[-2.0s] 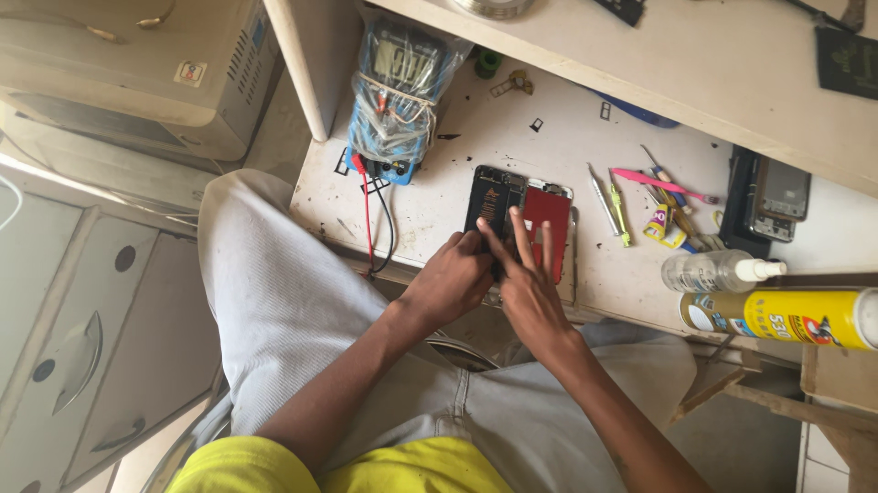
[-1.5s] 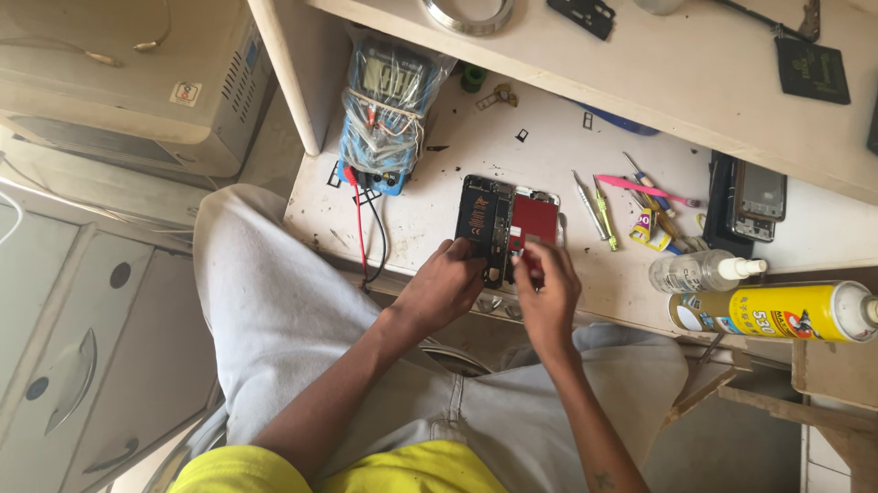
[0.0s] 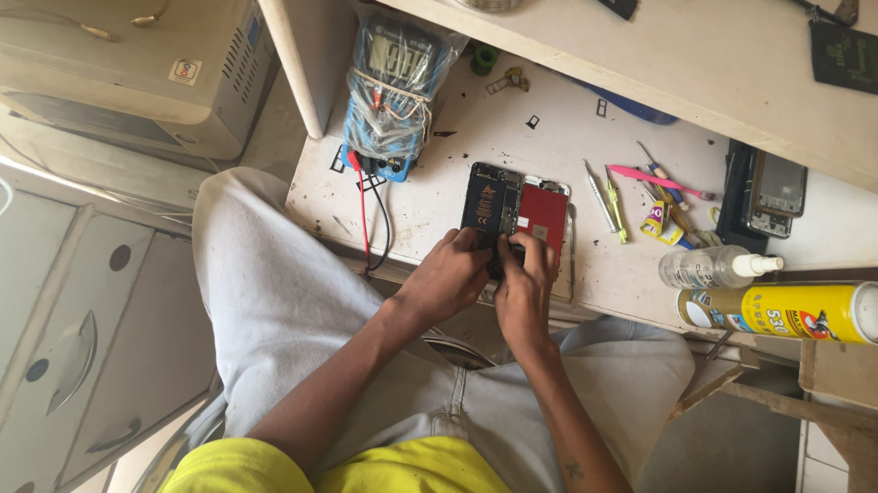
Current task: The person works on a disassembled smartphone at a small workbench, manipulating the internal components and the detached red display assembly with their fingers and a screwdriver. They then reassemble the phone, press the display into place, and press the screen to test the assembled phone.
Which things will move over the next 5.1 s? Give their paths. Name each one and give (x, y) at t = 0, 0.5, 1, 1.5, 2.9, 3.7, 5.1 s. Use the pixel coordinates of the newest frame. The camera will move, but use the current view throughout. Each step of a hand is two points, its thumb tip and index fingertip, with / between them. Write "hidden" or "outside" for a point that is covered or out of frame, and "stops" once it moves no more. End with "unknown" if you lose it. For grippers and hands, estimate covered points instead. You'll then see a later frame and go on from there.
left hand: (482, 275)/(483, 269) (482, 274)/(484, 266) (481, 275)/(486, 263) (491, 279)/(497, 246) (494, 281)/(494, 264) (495, 302)/(493, 284) (486, 308)/(481, 295)
right hand: (510, 277)/(503, 239) (517, 275)/(500, 239) (523, 267)/(503, 240) (535, 259)/(506, 240) (552, 247)/(560, 247) (541, 247)/(555, 245) (506, 243)/(542, 216)

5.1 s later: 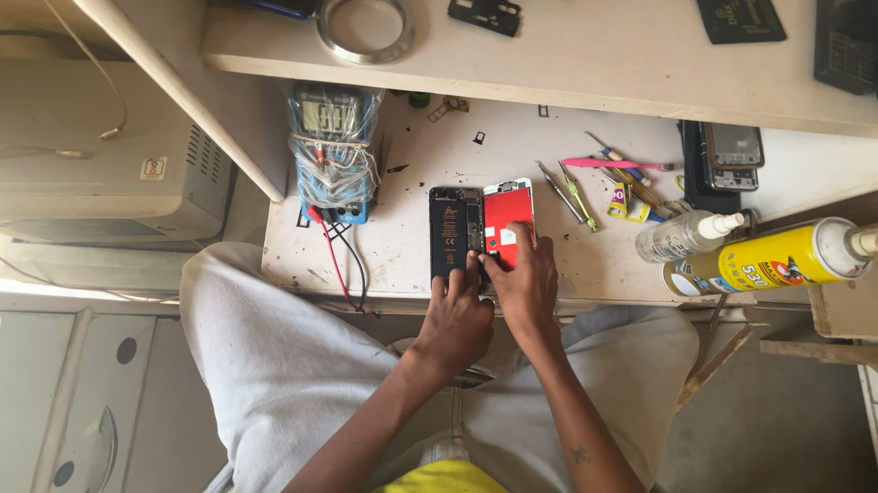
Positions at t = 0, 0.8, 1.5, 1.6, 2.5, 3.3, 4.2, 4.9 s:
left hand: (480, 324)/(473, 312) (475, 317)/(473, 302) (459, 316)/(457, 316) (459, 319)/(457, 314) (466, 325)/(469, 315) (469, 319)/(466, 312) (479, 318)/(479, 299) (488, 320)/(486, 304)
right hand: (485, 256)/(513, 223) (494, 259)/(507, 241) (507, 257)/(510, 243) stops

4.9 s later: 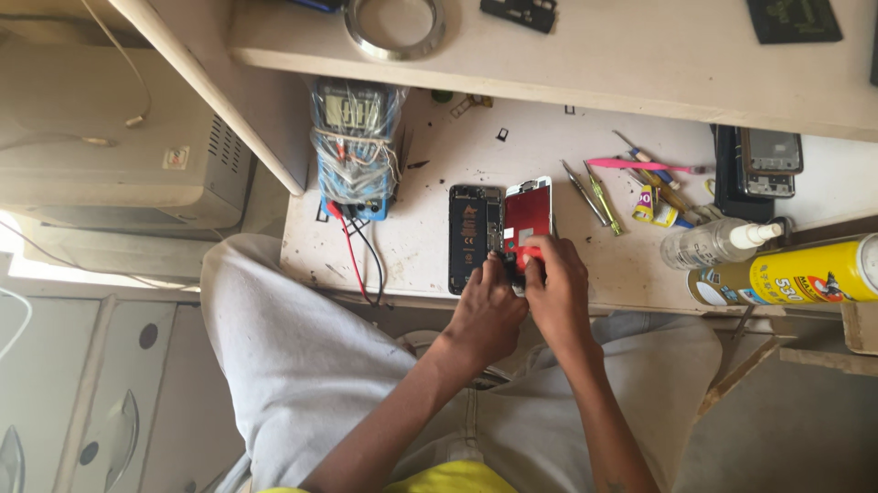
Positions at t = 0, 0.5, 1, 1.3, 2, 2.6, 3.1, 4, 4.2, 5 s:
left hand: (506, 321)/(504, 304) (500, 316)/(501, 301) (504, 308)/(502, 290) (502, 311)/(501, 292) (497, 306)/(494, 290) (498, 305)/(490, 290) (499, 318)/(492, 301) (459, 270)/(447, 268) (458, 268)/(446, 261) (453, 264)/(450, 250)
right hand: (530, 259)/(530, 243) (526, 273)/(499, 250) (527, 269)/(507, 241) (529, 264)/(511, 234) (525, 262)/(511, 226) (530, 263)/(513, 214) (529, 246)/(553, 201) (534, 257)/(543, 230) (531, 256)/(542, 228) (503, 255)/(518, 222)

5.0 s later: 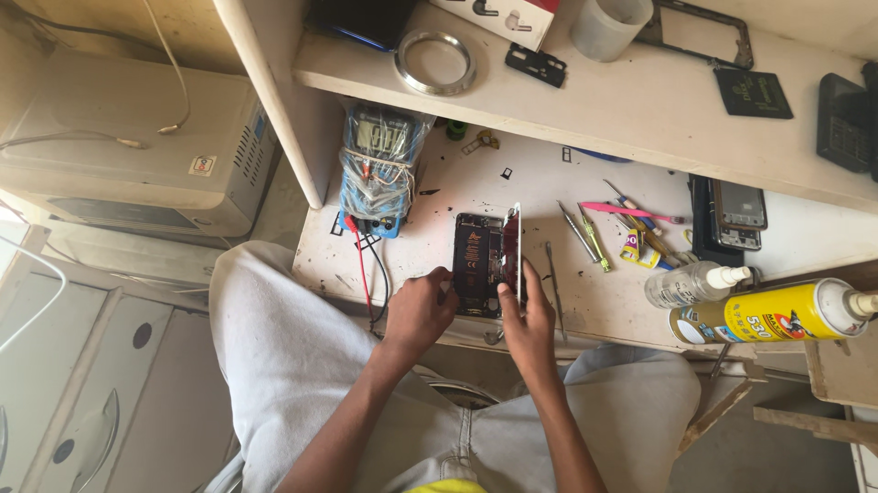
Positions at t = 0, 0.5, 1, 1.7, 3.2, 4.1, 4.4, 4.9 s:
smartphone body with black battery: (477, 264) (477, 260) (480, 263) (483, 261) (473, 272) (471, 273) (470, 273) (464, 281)
red-backed phone display assembly: (512, 257) (485, 257) (484, 260) (484, 258) (474, 269) (473, 270) (472, 270) (464, 280)
left hand: (452, 291)/(450, 279) (449, 284)/(449, 280) (451, 282)/(452, 275) (459, 257)/(452, 244) (471, 243)/(464, 231) (464, 240)/(465, 227) (465, 241)/(464, 223) (487, 245)/(470, 221)
right hand: (502, 286)/(517, 257) (461, 298)/(483, 252) (456, 302)/(478, 259) (448, 304)/(480, 261) (445, 308)/(471, 272) (441, 307)/(470, 275) (450, 307)/(484, 275) (450, 298)/(485, 266)

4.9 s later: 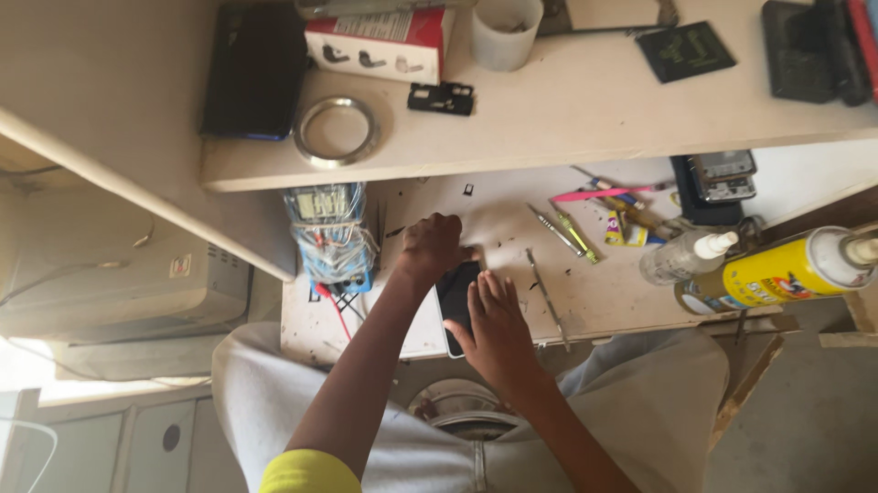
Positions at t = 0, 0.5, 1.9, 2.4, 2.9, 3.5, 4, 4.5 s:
left hand: (474, 258)/(452, 238) (470, 261)/(465, 247) (475, 265)/(464, 238) (465, 257)/(456, 238) (469, 256)/(458, 237) (476, 259)/(458, 242) (429, 324)/(422, 325) (456, 312)/(458, 312)
right hand: (448, 323)/(475, 282) (456, 321)/(465, 276) (483, 368)/(488, 332) (484, 377)/(489, 336) (474, 381)/(484, 338) (450, 401)/(452, 347) (445, 343)/(475, 298) (451, 339)/(485, 299)

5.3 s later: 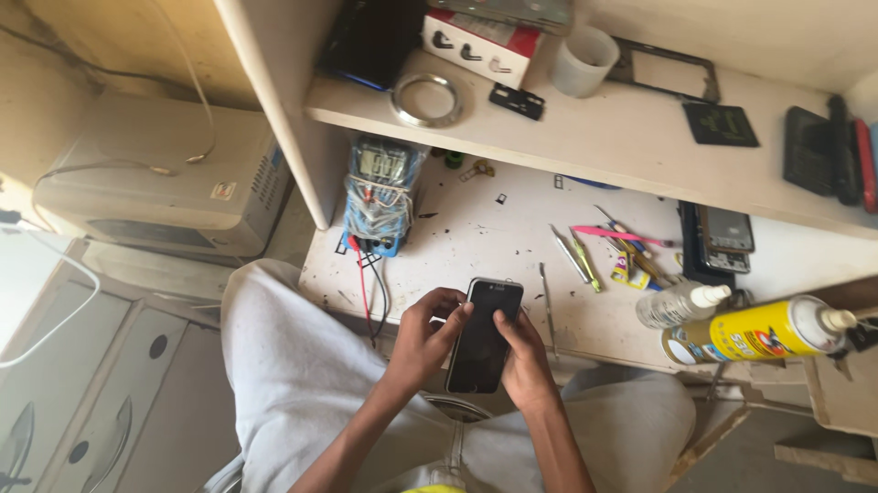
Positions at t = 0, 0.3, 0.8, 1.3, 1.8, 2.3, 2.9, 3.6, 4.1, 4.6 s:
smartphone body with black battery: (484, 336) (476, 346) (474, 351) (474, 350) (489, 339) (505, 331) (506, 320) (502, 312) stops
red-backed phone display assembly: (484, 336) (476, 346) (474, 351) (474, 350) (489, 339) (505, 331) (506, 320) (502, 312) stops
left hand: (467, 308)/(463, 306) (464, 309)/(451, 323) (459, 303)/(458, 308) (462, 311)/(458, 311) (468, 333)/(461, 325) (473, 350)/(464, 349) (458, 348)/(456, 344) (469, 348)/(470, 338) (456, 315)/(460, 323) (460, 320)/(461, 319)
right hand: (501, 316)/(492, 301) (491, 326)/(485, 310) (487, 330)/(481, 315) (495, 321)/(487, 309) (510, 316)/(510, 304) (528, 312)/(529, 297) (540, 311)/(542, 292) (540, 308)/(534, 289) (546, 307)/(531, 290) (547, 302)/(534, 285)

